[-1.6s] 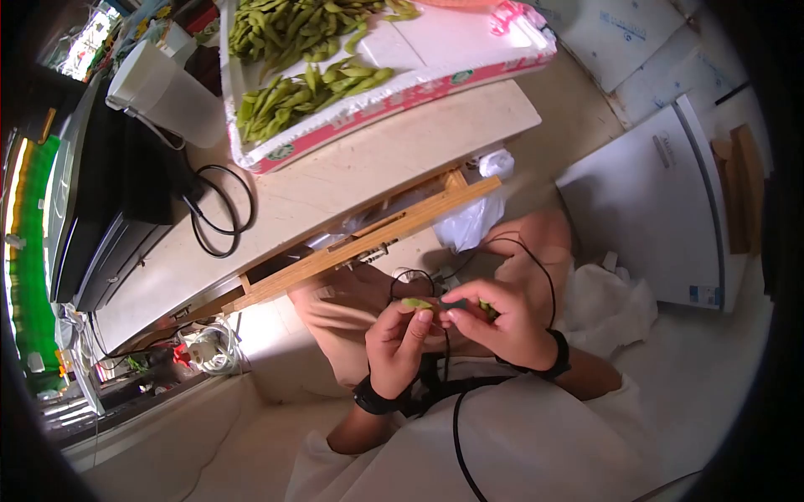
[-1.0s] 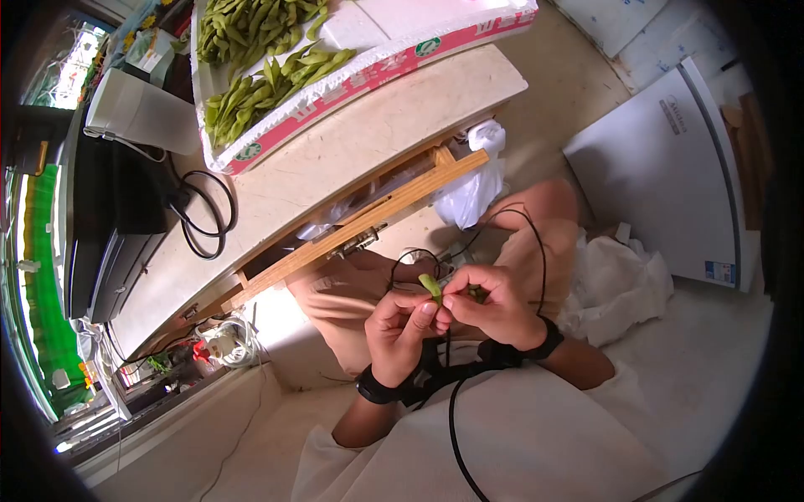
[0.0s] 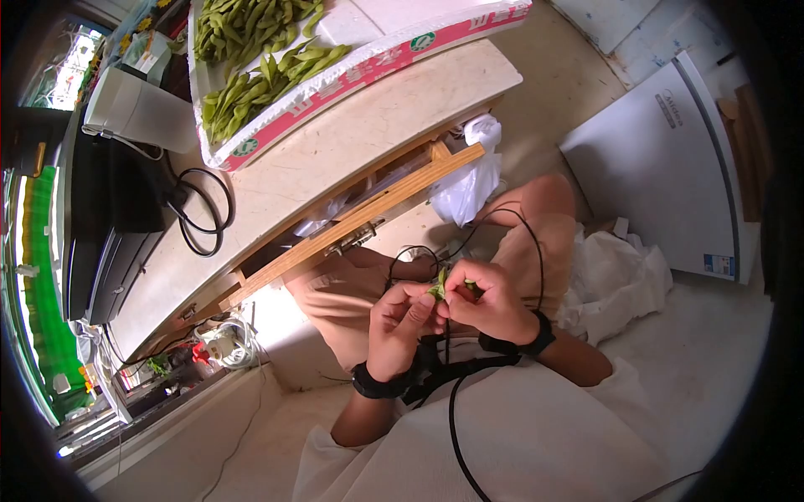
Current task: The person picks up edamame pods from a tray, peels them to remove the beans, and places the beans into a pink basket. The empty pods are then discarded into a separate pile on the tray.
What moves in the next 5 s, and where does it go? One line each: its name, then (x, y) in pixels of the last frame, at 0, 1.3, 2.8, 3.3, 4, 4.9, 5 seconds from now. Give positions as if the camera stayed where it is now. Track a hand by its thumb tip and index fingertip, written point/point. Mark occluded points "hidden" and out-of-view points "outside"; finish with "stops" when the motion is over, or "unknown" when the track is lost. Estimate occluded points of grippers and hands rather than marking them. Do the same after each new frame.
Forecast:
green edamame pod: (438, 286) (433, 297) (428, 283) (420, 289) (426, 297) (423, 285) (421, 255)
handful of shelled edamame beans: (472, 287) (479, 293) (468, 277) (471, 283) (474, 292) (471, 255) (476, 221)
left hand: (424, 298)/(436, 291) (428, 311)/(421, 292) (419, 294)/(417, 287) (425, 298)/(427, 294) (428, 305)/(431, 306) (422, 318)/(425, 281) (400, 316)/(413, 280)
right hand: (447, 301)/(455, 297) (474, 266)/(465, 290) (442, 290)/(440, 284) (442, 293)/(439, 275) (466, 269)/(461, 273) (441, 268)/(435, 261) (442, 234)/(436, 231)

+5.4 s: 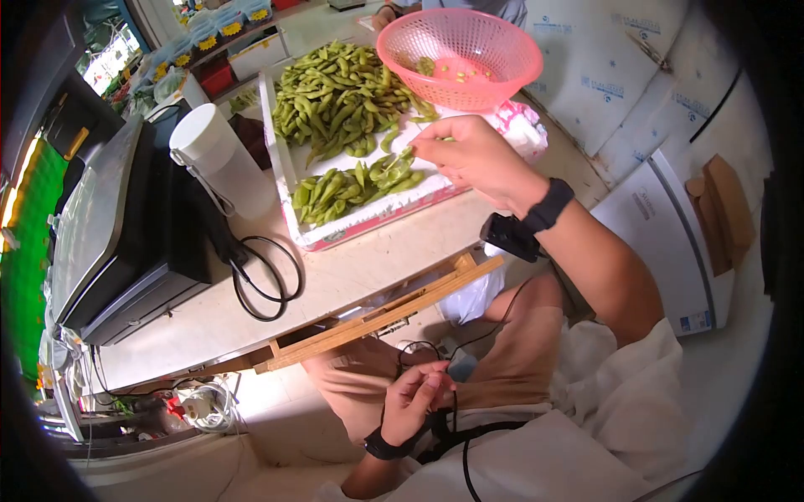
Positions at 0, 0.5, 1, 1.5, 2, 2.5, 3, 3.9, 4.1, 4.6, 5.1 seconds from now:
curved green edamame pod: (389, 139) (389, 139) (416, 223) (448, 335) (454, 357) (455, 357) (456, 358) (459, 354) (460, 360) (457, 364) (455, 373)
left hand: (435, 379)/(445, 363) (415, 372)/(429, 358) (405, 371)/(419, 363) (423, 375)/(416, 353) (452, 372)/(444, 368) (451, 376)/(448, 367) (454, 377)/(451, 371) (458, 371)/(453, 364) (457, 376)/(453, 368) (445, 368)/(452, 368) (447, 376)/(449, 377)
right hand: (419, 145)/(416, 155) (400, 130)/(397, 126) (401, 128)/(406, 127) (454, 340)/(443, 343) (463, 368)/(459, 361) (467, 370)/(464, 369) (467, 369)/(466, 369) (467, 365)/(473, 363) (468, 372)/(474, 368) (464, 371)/(468, 372) (463, 375)/(461, 370)

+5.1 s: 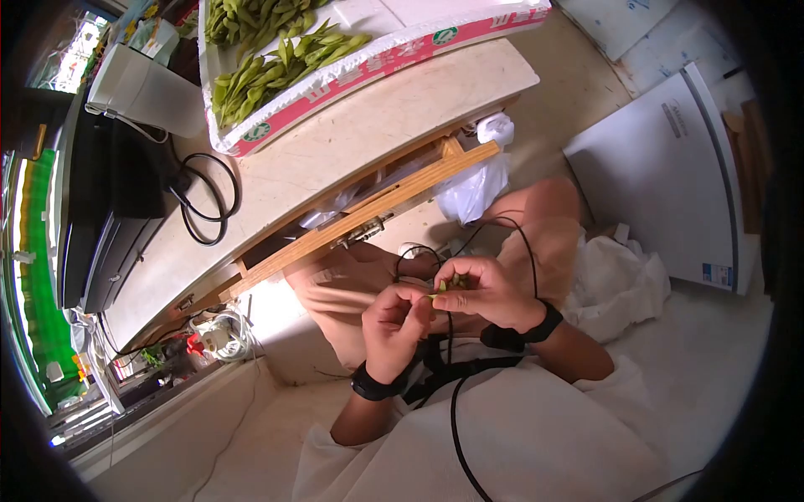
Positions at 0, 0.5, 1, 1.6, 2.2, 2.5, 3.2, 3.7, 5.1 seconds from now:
curved green edamame pod: (433, 297) (435, 292) (426, 292) (446, 286) (434, 296) (442, 299) (413, 291) (414, 282) hidden
handful of shelled edamame beans: (457, 281) (465, 278) (466, 290) (483, 287) (466, 294) (474, 280) (478, 289) (469, 261) hidden
left hand: (421, 301)/(424, 302) (420, 296)/(427, 293) (420, 297)/(417, 293) (430, 297)/(426, 288) (430, 303)/(423, 294) (431, 305)/(419, 295) (392, 298)/(381, 290) (382, 294)/(382, 276) (368, 299)/(371, 290)
right hand: (439, 302)/(440, 294) (453, 289)/(440, 283) (441, 294)/(438, 280) (474, 264)/(467, 266) (445, 299)/(443, 286) (452, 289)/(448, 284) (474, 249)/(477, 275) (441, 269)/(433, 271) outside

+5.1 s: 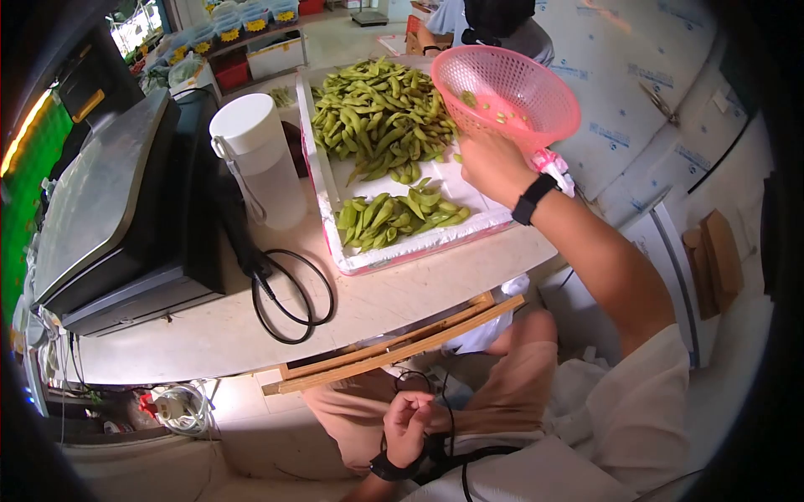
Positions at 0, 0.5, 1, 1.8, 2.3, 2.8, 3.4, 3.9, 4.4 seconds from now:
green edamame pod: hidden (462, 388) (481, 391) (483, 392) (484, 391) (480, 389) (482, 392) (484, 395) (475, 400)
handful of shelled edamame beans: hidden (494, 379) (511, 389) (509, 393) (506, 391) (500, 388) (498, 391) hidden hidden
left hand: (425, 405)/(428, 398) (447, 407)/(443, 388) (479, 404)/(473, 395) (479, 404)/(475, 401) (481, 404)/(481, 388) (476, 400)/(475, 393) (470, 402)/(471, 402) (478, 400)/(472, 395) (473, 407)/(465, 405)
right hand: (473, 159)/(473, 156) (469, 402)/(458, 391) (491, 395)/(485, 390) (491, 397)/(487, 399) (490, 393)/(493, 392) (485, 395)/(489, 395) (480, 404)/(481, 396) (493, 388)/(487, 389) (484, 403)/(481, 390)

